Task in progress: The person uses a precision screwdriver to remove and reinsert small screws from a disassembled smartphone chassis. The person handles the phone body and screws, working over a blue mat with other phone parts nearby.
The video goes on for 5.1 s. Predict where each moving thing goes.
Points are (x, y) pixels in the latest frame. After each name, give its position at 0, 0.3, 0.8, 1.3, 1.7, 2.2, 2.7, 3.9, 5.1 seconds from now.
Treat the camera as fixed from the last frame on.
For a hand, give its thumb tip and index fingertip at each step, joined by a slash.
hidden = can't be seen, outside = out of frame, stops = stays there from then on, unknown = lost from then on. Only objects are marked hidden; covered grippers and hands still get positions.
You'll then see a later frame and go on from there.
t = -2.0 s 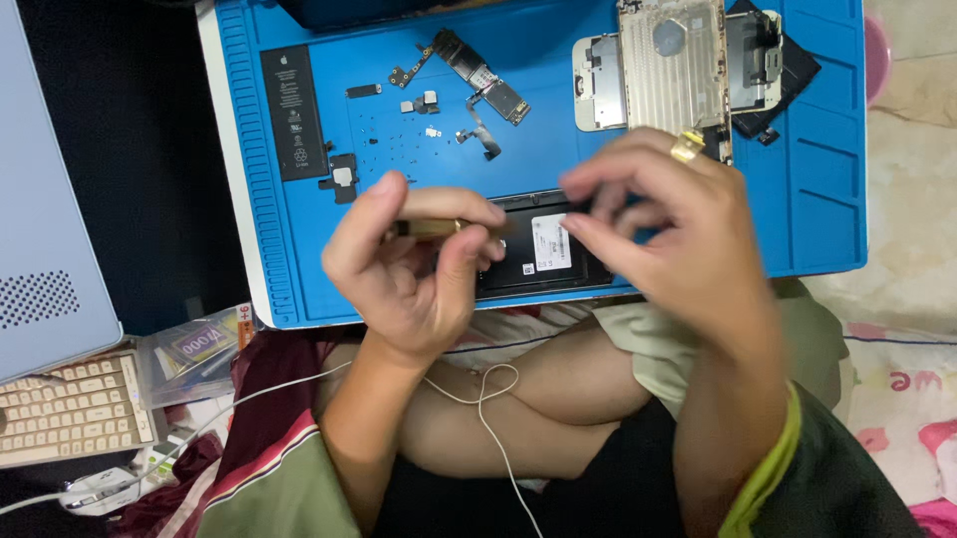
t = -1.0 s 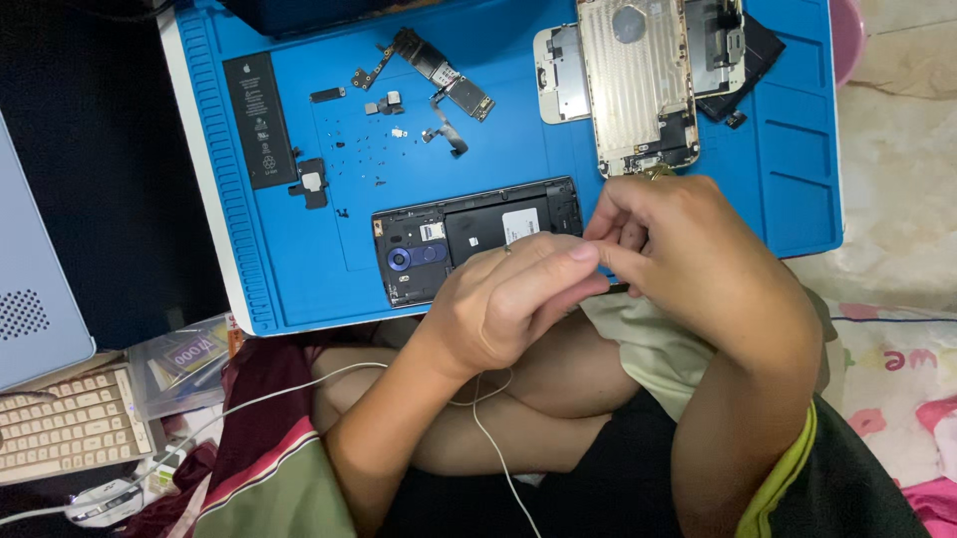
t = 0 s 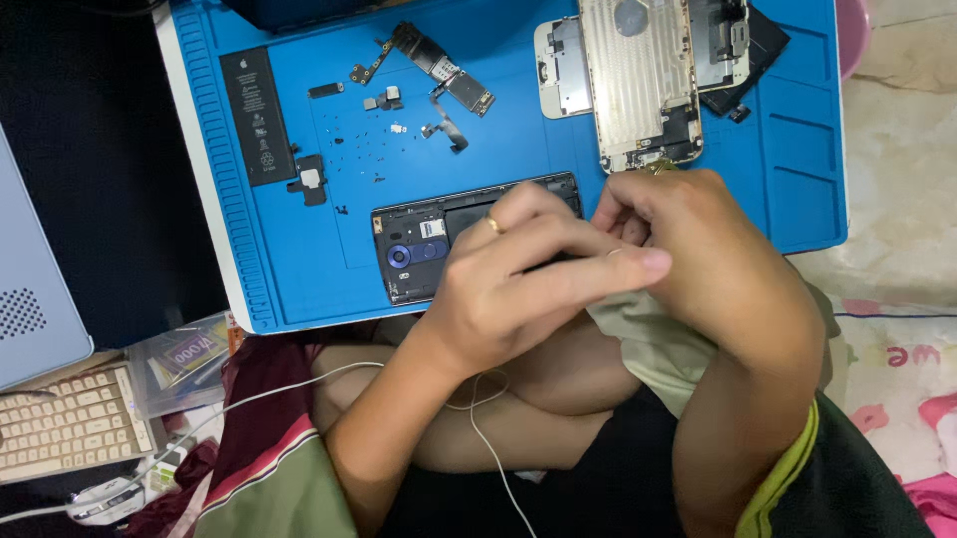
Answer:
gold precision screwdriver: hidden hidden hidden hidden hidden hidden (354, 192) (303, 171) (357, 182)
left hand: (613, 253)/(656, 253) (627, 278)/(664, 276) (606, 286)/(667, 279) (623, 299)/(675, 294) (610, 300)/(672, 297) (619, 291)/(673, 296) (402, 197)/(301, 140) (320, 159)/(210, 99) (380, 174)/(278, 111)
right hand: (618, 241)/(608, 253) (622, 247)/(618, 255) (612, 244)/(633, 256) (613, 246)/(617, 251) (616, 247)/(616, 253) (619, 246)/(630, 254) (577, 253)/(602, 251) (460, 244)/(468, 195) (451, 218)/(466, 223)

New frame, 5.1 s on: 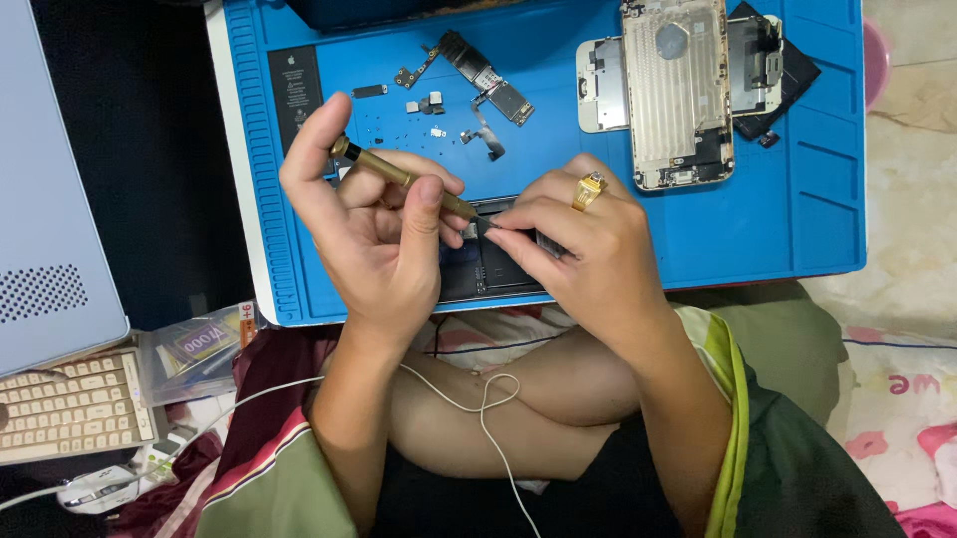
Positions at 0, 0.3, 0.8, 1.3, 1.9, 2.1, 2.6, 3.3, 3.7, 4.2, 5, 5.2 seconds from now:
gold precision screwdriver: (407, 181) (407, 183) (409, 183) (465, 182) (572, 226) (578, 230) hidden hidden hidden hidden hidden hidden
left hand: (429, 175)/(338, 107) (431, 176)/(343, 107) (429, 178)/(344, 114) (500, 189)/(434, 127) (595, 238)/(581, 183) (601, 241)/(583, 195) (635, 262)/(667, 237) (629, 261)/(660, 220) (605, 241)/(670, 236) (630, 256)/(662, 230) (587, 243)/(670, 241) (601, 245)/(670, 237)
right hand: (486, 221)/(502, 227) (488, 221)/(503, 227) (483, 228)/(505, 226) (655, 120)/(653, 129) (693, 102)/(692, 111) (693, 102)/(689, 112) (690, 99)/(682, 110) (687, 103)/(683, 112) (685, 102)/(679, 111) stops

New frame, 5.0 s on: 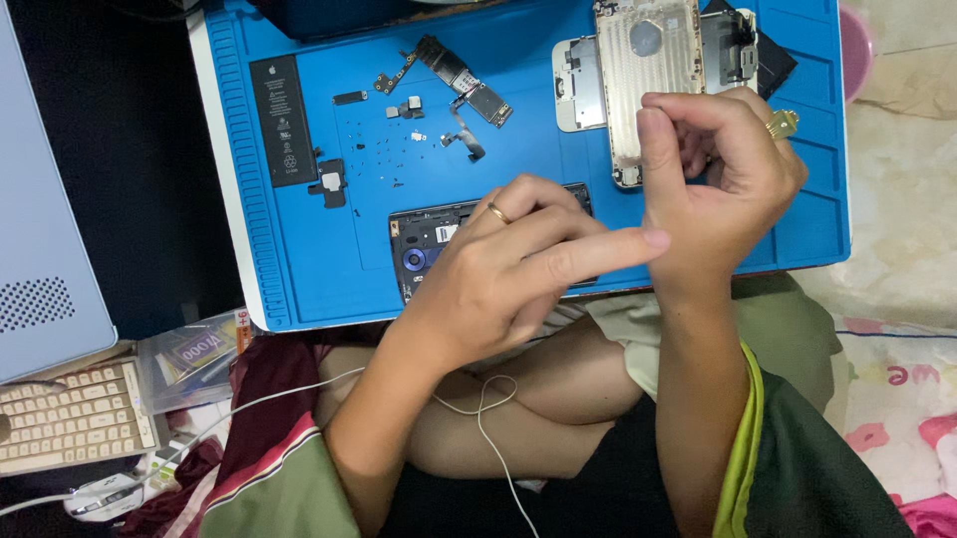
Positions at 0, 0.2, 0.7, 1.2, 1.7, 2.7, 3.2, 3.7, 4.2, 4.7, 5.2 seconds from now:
gold precision screwdriver: hidden hidden hidden (470, 193) (441, 185) (443, 184) (517, 224) hidden hidden hidden hidden
left hand: (565, 242)/(644, 237) (578, 244)/(643, 233) (578, 245)/(650, 241) (480, 207)/(391, 140) (451, 191)/(354, 142) (452, 190)/(360, 136) (538, 238)/(492, 182) (585, 244)/(578, 214) (594, 255)/(656, 237) (626, 250)/(655, 218) (601, 247)/(656, 228)
right hand: (653, 99)/(650, 109) (653, 101)/(649, 109) (645, 99)/(641, 108) (570, 152)/(582, 152) (534, 190)/(548, 187) (533, 196)/(555, 188) (604, 123)/(618, 129) (604, 123)/(629, 135) (611, 121)/(631, 136) stops

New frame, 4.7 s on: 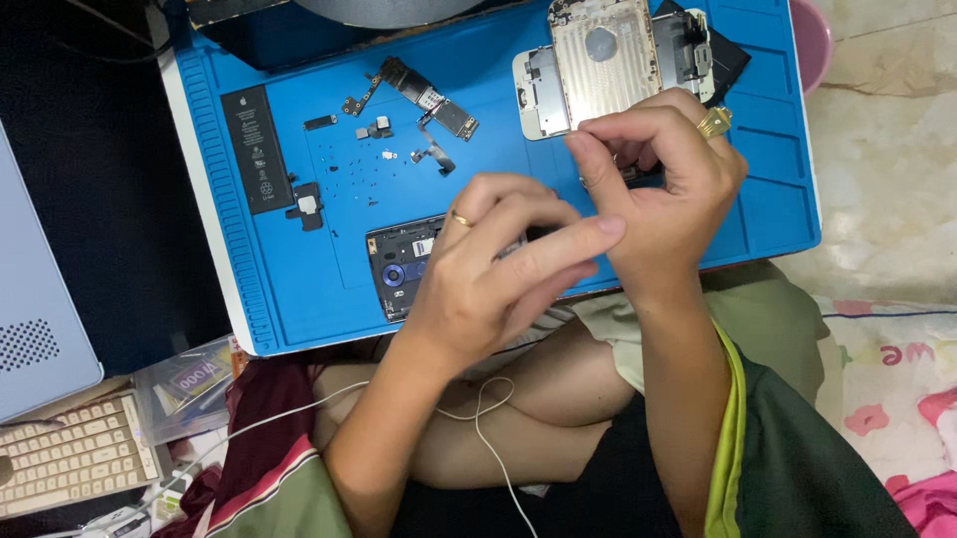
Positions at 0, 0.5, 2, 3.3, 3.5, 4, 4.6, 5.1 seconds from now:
left hand: (589, 254)/(610, 222) (562, 254)/(614, 232) (566, 240)/(625, 232) (565, 245)/(622, 228) (563, 250)/(621, 232) (567, 249)/(568, 209) (442, 206)/(336, 162) (445, 205)/(339, 161)
right hand: (570, 124)/(590, 140) (568, 125)/(590, 142) (569, 127)/(587, 142) (569, 125)/(586, 137) (569, 126)/(585, 139) (559, 132)/(581, 144) (498, 199)/(530, 195) (499, 192)/(530, 195)

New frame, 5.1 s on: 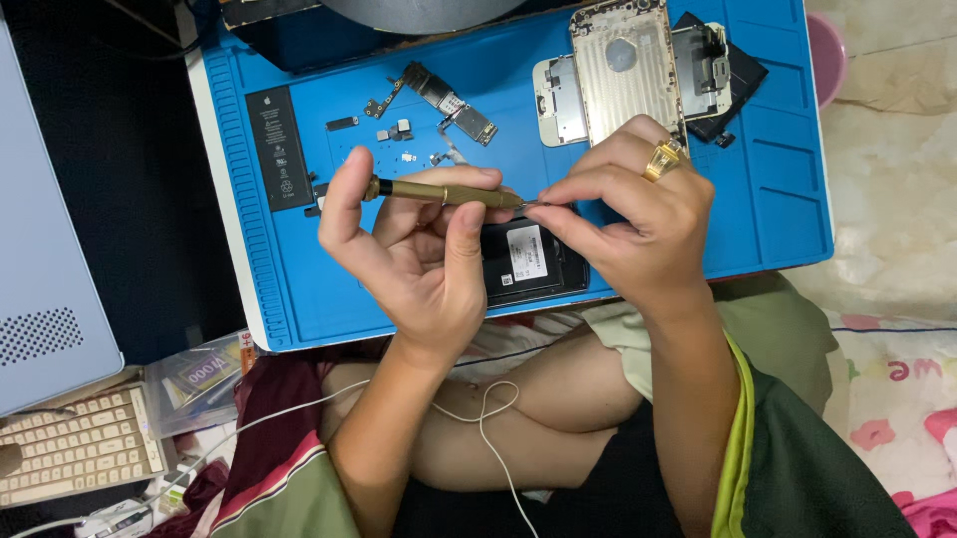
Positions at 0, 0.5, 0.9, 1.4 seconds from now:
gold precision screwdriver: (446, 194) (461, 197) (543, 220) hidden
left hand: (468, 207)/(369, 161) (483, 213)/(398, 175) (560, 233)/(538, 192) (575, 230)/(566, 193)
right hand: (519, 196)/(549, 200) (514, 203)/(546, 190) (738, 145)/(669, 126) (732, 136)/(659, 131)

